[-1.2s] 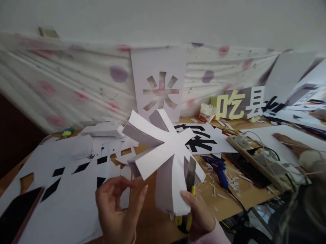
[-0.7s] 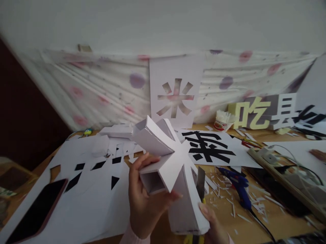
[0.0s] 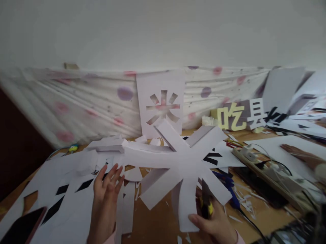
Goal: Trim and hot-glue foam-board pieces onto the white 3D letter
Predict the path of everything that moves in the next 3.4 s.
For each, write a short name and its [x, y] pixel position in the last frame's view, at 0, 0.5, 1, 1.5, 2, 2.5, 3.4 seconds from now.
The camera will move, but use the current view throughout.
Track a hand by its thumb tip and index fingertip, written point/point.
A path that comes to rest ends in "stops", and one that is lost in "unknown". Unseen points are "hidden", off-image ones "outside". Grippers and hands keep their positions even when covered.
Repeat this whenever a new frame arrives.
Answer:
white 3D foam-board letter: [186, 161] [148, 166] [156, 167] [165, 174] [167, 167] [159, 179] [158, 170]
yellow utility knife: [207, 207] [213, 213] [209, 203] [209, 191] [209, 194] [208, 198] [208, 200]
left hand: [112, 179]/[108, 167] [118, 182]/[124, 175] [134, 187]/[141, 184] [144, 192]/[149, 183] [134, 190]/[130, 182] unknown
right hand: [189, 213]/[185, 188] [196, 213]/[186, 197] [189, 203]/[183, 183] [194, 180]/[191, 177] [207, 173]/[204, 180] [208, 170]/[202, 183] [203, 171]/[199, 187]

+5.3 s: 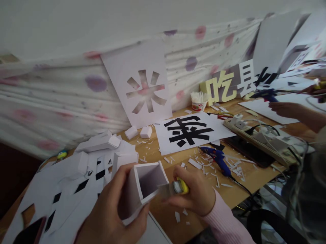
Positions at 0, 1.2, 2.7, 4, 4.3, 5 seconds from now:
white 3D foam-board letter: hidden hidden [137, 201] [102, 189] [118, 179] outside
yellow utility knife: [177, 188] [198, 177] [187, 189] [182, 186] [181, 188] [182, 189]
right hand: [165, 194]/[177, 186] [187, 173]/[191, 181] [184, 186]/[182, 190] [175, 184]/[171, 171] [155, 208]/[158, 173] [174, 234]/[159, 186]

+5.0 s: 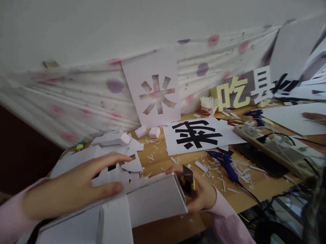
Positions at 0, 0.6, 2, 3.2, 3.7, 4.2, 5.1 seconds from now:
white 3D foam-board letter: [115, 217] [150, 219] [146, 198] [147, 197] [141, 195] [140, 194] [137, 189]
yellow utility knife: [188, 182] [204, 188] [190, 194] [194, 191] [229, 179] [199, 203] [200, 205]
left hand: [120, 183]/[123, 160] [170, 207]/[165, 201] [179, 207]/[167, 188] [178, 193]/[168, 183] [176, 195]/[169, 180] [176, 201]/[175, 183] [177, 199]/[176, 180]
right hand: [180, 219]/[168, 177] [188, 191]/[189, 188] [191, 179]/[188, 187] [199, 175]/[194, 186] [220, 171]/[216, 175] [202, 195]/[195, 197] [199, 198]/[194, 201]

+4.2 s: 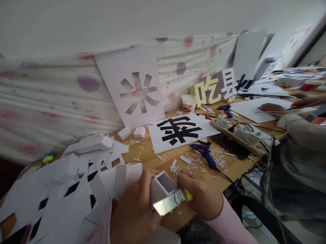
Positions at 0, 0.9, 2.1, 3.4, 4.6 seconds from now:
white 3D foam-board letter: [125, 200] [120, 195] [118, 203] [88, 213] [122, 170]
yellow utility knife: [184, 195] [185, 196] [186, 184] [206, 175] [197, 171]
left hand: [163, 197]/[161, 180] [163, 196]/[162, 177] [170, 197]/[161, 176] [141, 200]/[151, 182] [119, 150]/[107, 142]
right hand: [187, 186]/[180, 190] [185, 190]/[180, 193] [166, 198]/[165, 174] [202, 167]/[209, 185] [206, 168]/[199, 160]

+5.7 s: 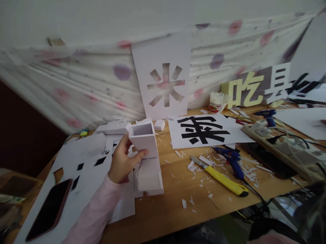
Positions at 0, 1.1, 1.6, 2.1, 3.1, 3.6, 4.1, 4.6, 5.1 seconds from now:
white 3D foam-board letter: [147, 161] [155, 160] [143, 143] [142, 146] [141, 152] [141, 152] [141, 152] [141, 152] [150, 151]
white sheet with black character: [203, 130] [203, 130] [203, 130] [203, 130] [213, 120] [207, 119] [206, 123] [205, 129] [205, 129]
small white foam-board square: hidden hidden hidden hidden hidden hidden hidden [183, 163] [201, 156]
left hand: [149, 149]/[138, 136] [151, 149]/[145, 136] [157, 148]/[171, 145] unknown

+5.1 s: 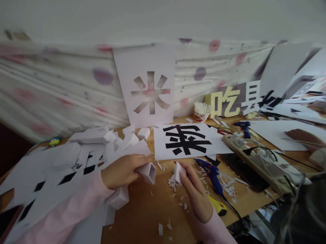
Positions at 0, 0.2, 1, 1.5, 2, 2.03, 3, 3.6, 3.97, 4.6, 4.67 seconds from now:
white 3D foam-board letter: [124, 168] [128, 170] [138, 184] [131, 185] [133, 183] [133, 182] [135, 170] [126, 173] [129, 165] [127, 167] [127, 167]
small white foam-board square: [179, 173] [181, 165] [141, 197] [133, 186] [132, 186] [132, 185] [140, 177] [122, 156] [127, 136] [124, 136] [124, 136]
right hand: [181, 172]/[177, 162] [174, 180]/[170, 147] [112, 234]/[131, 167] [136, 215]/[145, 163] [135, 211]/[147, 168] [135, 212]/[147, 168] [147, 196]/[152, 157] [132, 171]/[131, 149] [132, 150]/[134, 131] [130, 149]/[131, 130] [130, 149]/[130, 130]

